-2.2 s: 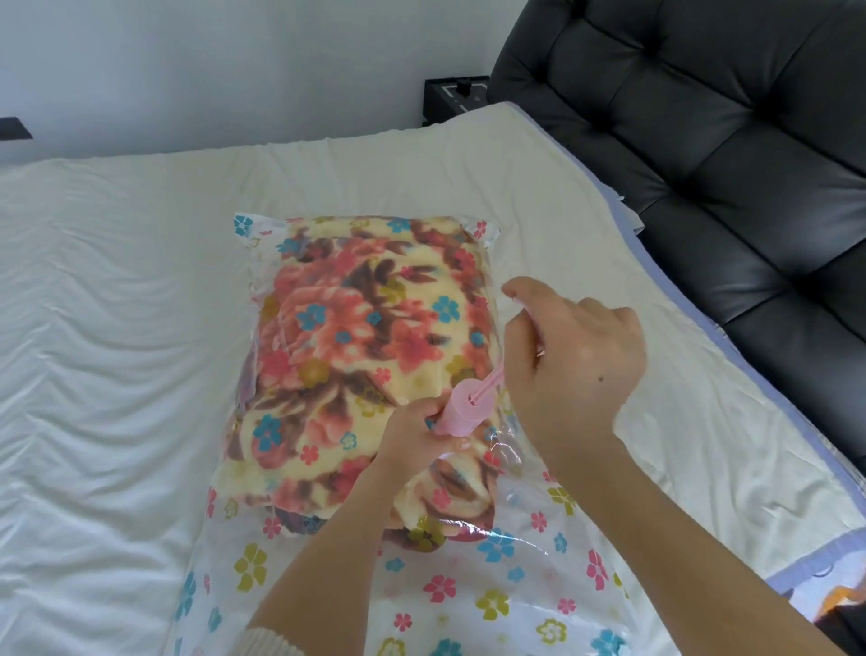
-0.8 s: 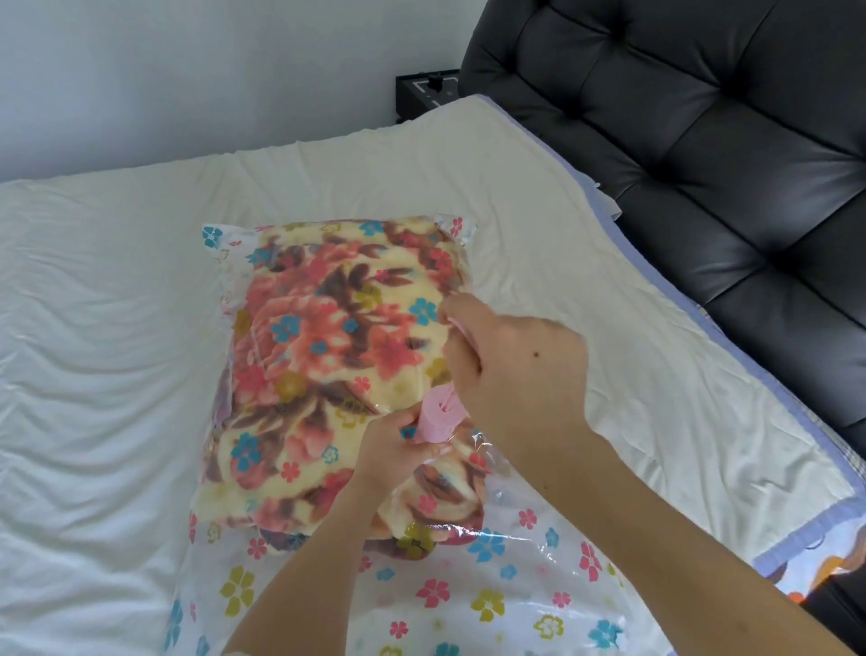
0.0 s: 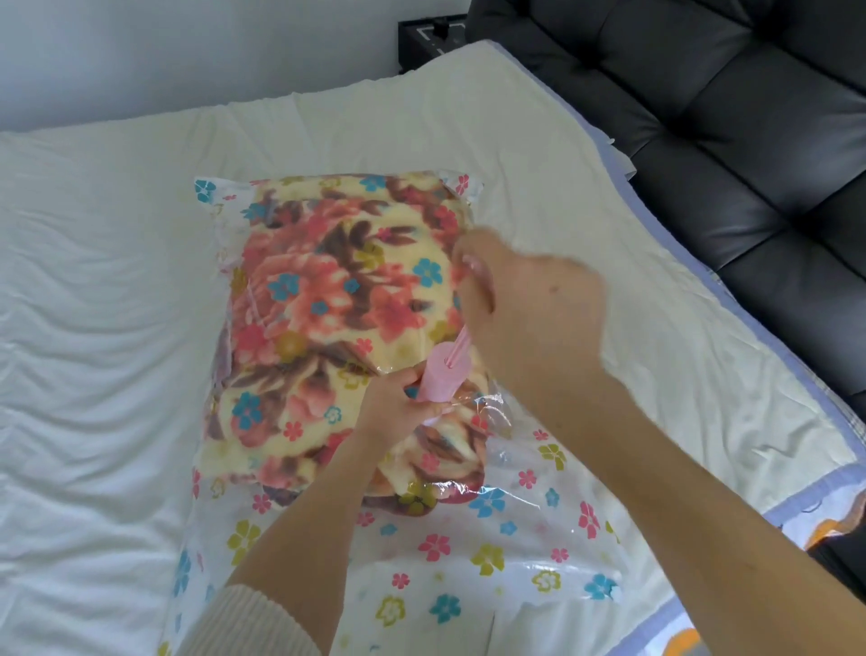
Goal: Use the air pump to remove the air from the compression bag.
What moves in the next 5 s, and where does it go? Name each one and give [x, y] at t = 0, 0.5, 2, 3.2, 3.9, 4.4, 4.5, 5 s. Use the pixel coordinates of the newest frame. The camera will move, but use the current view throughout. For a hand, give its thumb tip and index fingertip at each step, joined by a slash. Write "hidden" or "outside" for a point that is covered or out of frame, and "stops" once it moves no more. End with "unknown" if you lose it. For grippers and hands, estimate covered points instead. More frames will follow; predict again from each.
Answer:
left hand: [448, 406]/[441, 390] [445, 405]/[440, 393] [483, 386]/[472, 357] [472, 394]/[467, 380] [463, 391]/[460, 368] [472, 386]/[458, 348] [474, 385]/[457, 353] [467, 389]/[448, 373]
right hand: [491, 270]/[474, 275] [478, 283]/[465, 281] [515, 282]/[494, 271] [464, 355]/[454, 325] [448, 356]/[450, 312] [465, 318]/[459, 308] [495, 239]/[477, 235] [450, 306]/[443, 280]

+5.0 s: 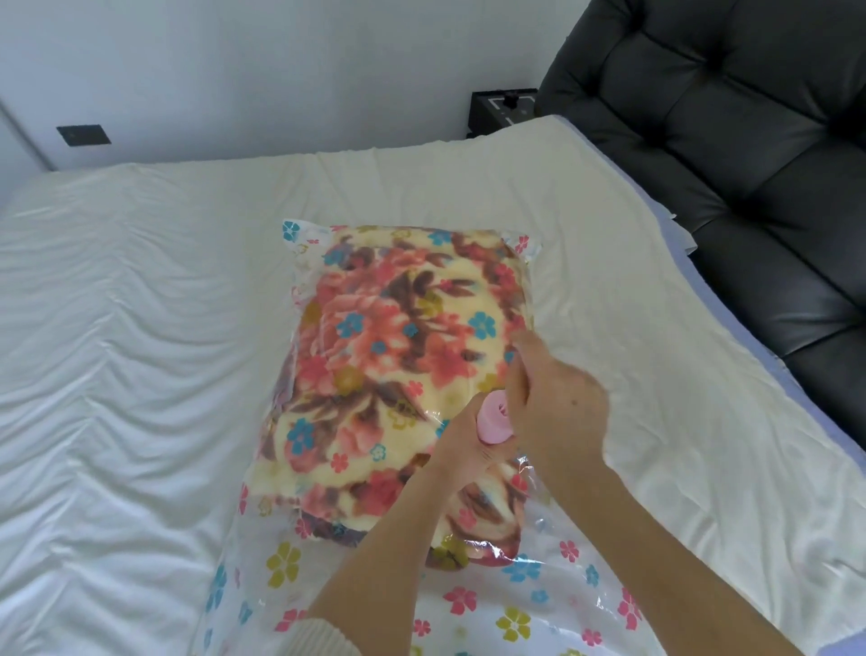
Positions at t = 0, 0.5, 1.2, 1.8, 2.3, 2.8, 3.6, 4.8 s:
pink hand air pump: [495, 417] [490, 431] [490, 436] [493, 437] [497, 431] [477, 445] [480, 442] [495, 423]
left hand: [517, 449]/[498, 429] [526, 459]/[505, 439] [517, 455]/[511, 448] [448, 473]/[413, 413] [442, 477]/[418, 421] [501, 477]/[470, 412] [490, 465]/[474, 436] [506, 459]/[484, 424]
right hand: [519, 371]/[516, 345] [519, 400]/[515, 384] [512, 435]/[508, 408] [526, 389]/[509, 381] [535, 377]/[530, 366] [506, 421]/[499, 403] [527, 405]/[515, 393] [516, 362]/[510, 366]

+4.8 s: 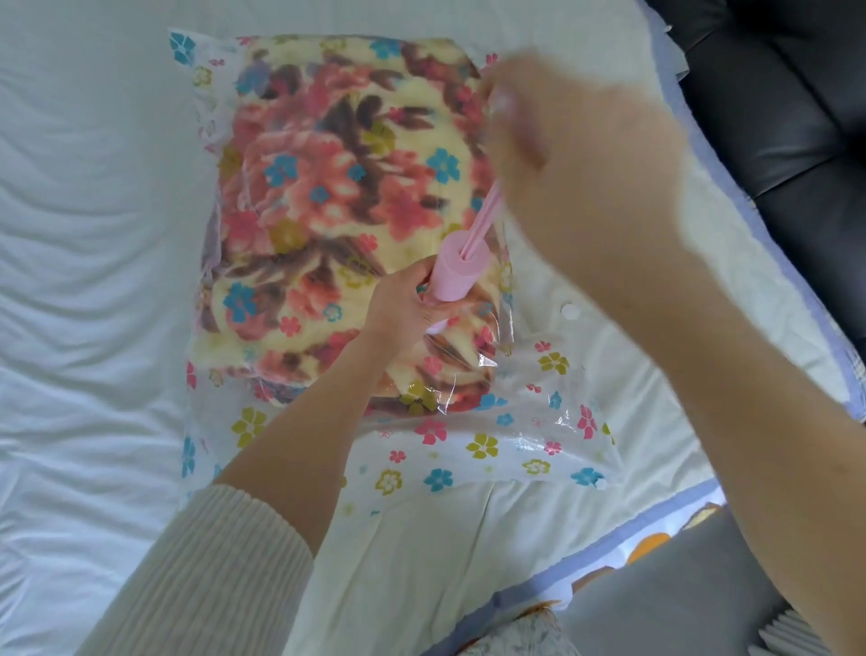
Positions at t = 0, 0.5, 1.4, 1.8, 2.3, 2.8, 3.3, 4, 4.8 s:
pink hand air pump: [461, 261] [460, 268] [467, 266] [470, 263] [447, 279] [461, 260] [454, 274] [456, 274] [441, 292]
left hand: [475, 304]/[450, 272] [464, 312]/[446, 282] [469, 308]/[450, 281] [465, 309]/[453, 280] [466, 308]/[455, 274] [470, 304]/[453, 269] [466, 313]/[453, 273] [463, 317]/[449, 285] [447, 320]/[440, 301]
right hand: [488, 164]/[479, 176] [500, 192]/[483, 177] [555, 116]/[529, 98] [563, 123]/[534, 104] [479, 214]/[455, 200] [539, 102]/[510, 99] [484, 230]/[479, 200] [499, 205]/[476, 192] [482, 245]/[463, 239]

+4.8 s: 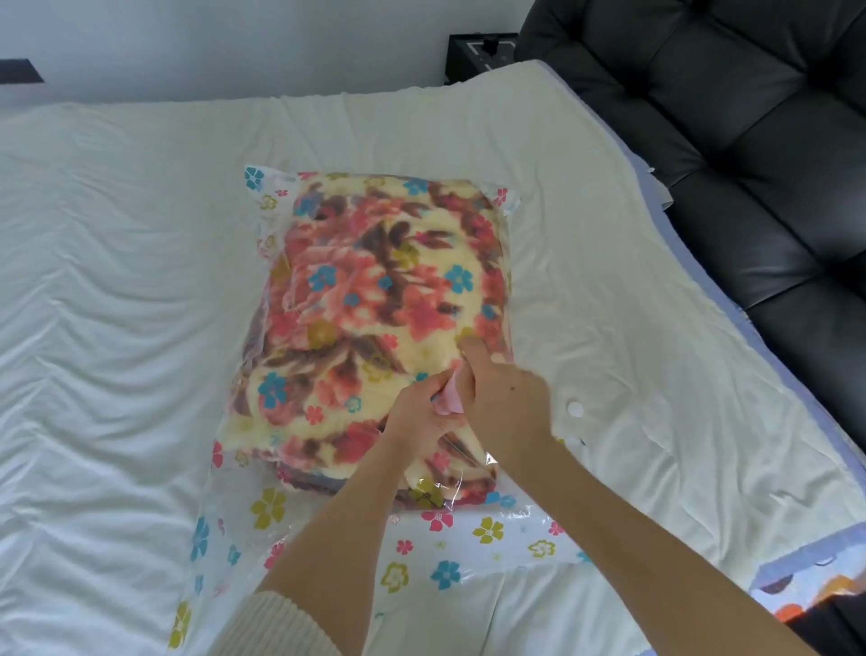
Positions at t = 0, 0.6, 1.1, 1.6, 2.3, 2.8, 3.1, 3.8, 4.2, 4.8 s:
pink hand air pump: [452, 392] [475, 376] [465, 388] [477, 375] [476, 374] [467, 375] [473, 369] stops
left hand: [456, 415]/[451, 397] [475, 415]/[463, 378] [473, 413]/[469, 380] [479, 407]/[466, 370] [467, 410]/[456, 393] [471, 408]/[469, 381] [470, 409]/[467, 385] [477, 409]/[471, 378] [473, 410]/[467, 385] [472, 408]/[464, 375]
right hand: [487, 360]/[472, 353] [537, 305]/[523, 277] [504, 361]/[497, 345] [545, 275]/[527, 265] [524, 291]/[508, 279] [502, 332]/[492, 315] [538, 272]/[520, 257] [544, 273]/[520, 260] [519, 303]/[506, 289] [523, 282]/[506, 272]

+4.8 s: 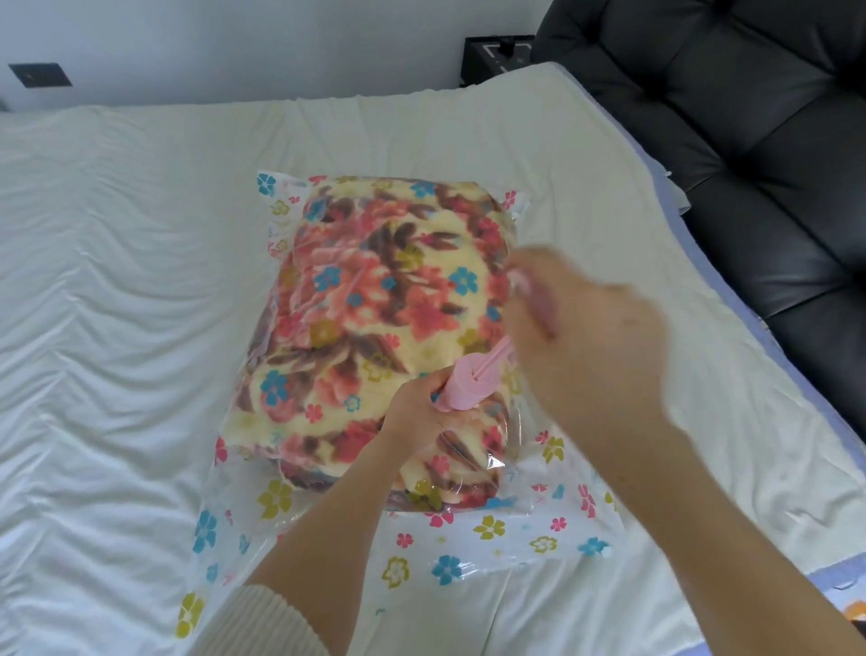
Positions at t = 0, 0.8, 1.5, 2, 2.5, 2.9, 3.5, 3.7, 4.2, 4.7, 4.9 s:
pink hand air pump: [474, 377] [471, 375] [469, 377] [453, 390] [454, 385] [464, 379] [453, 384] [465, 380] [466, 387] [460, 391] [474, 372]
left hand: [474, 413]/[466, 379] [475, 411]/[467, 375] [478, 410]/[466, 379] [464, 422]/[460, 401] [465, 417]/[454, 399] [468, 413]/[460, 388] [459, 396]/[455, 390] [467, 397]/[466, 386] [490, 403]/[481, 386] [481, 419]/[477, 377] [482, 409]/[475, 353]
right hand: [521, 288]/[505, 277] [549, 259]/[527, 242] [534, 266]/[516, 257] [479, 353]/[467, 335] [473, 327]/[464, 326] [489, 314]/[477, 306] [472, 336]/[463, 328] [501, 313]/[488, 297] [490, 362]/[476, 358] [483, 375]/[466, 375] [497, 306]/[480, 298]

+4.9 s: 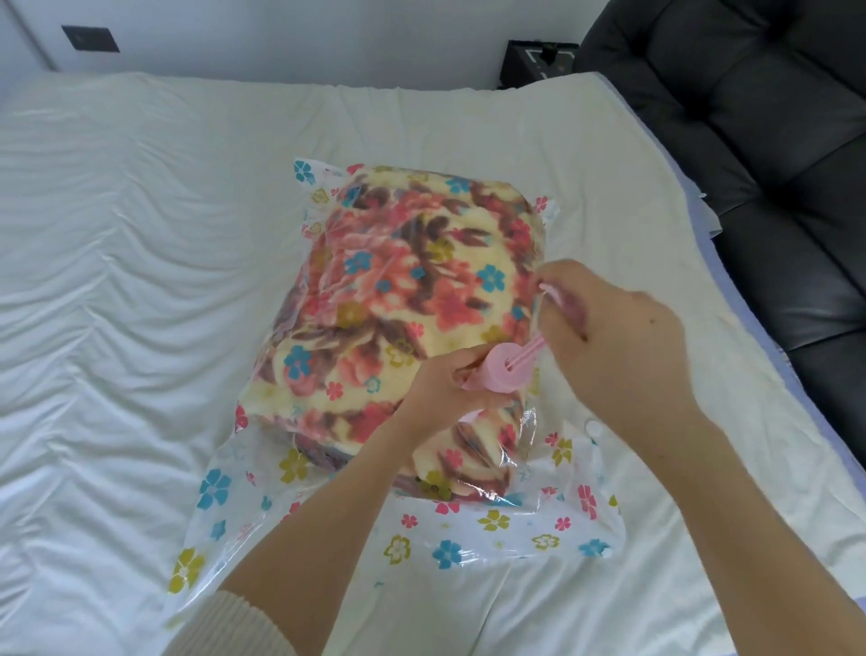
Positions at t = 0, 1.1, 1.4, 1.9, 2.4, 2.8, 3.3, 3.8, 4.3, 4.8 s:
pink hand air pump: [506, 367] [492, 367] [484, 375] [496, 370] [488, 379] [476, 379] [496, 363] [502, 365] [486, 379] [509, 372]
left hand: [506, 406]/[504, 349] [496, 403]/[489, 356] [495, 400]/[490, 355] [504, 403]/[497, 351] [505, 408]/[499, 357] [493, 403]/[489, 369] [495, 398]/[489, 359] [503, 396]/[495, 354] [493, 405]/[489, 376] [506, 403]/[503, 356]
right hand: [545, 302]/[526, 294] [525, 303]/[510, 301] [513, 323]/[506, 308] [585, 253]/[566, 247] [513, 342]/[502, 327] [502, 350]/[488, 337] [536, 274]/[520, 265] [570, 283]/[553, 263] [518, 350]/[509, 338] [576, 284]/[560, 270]

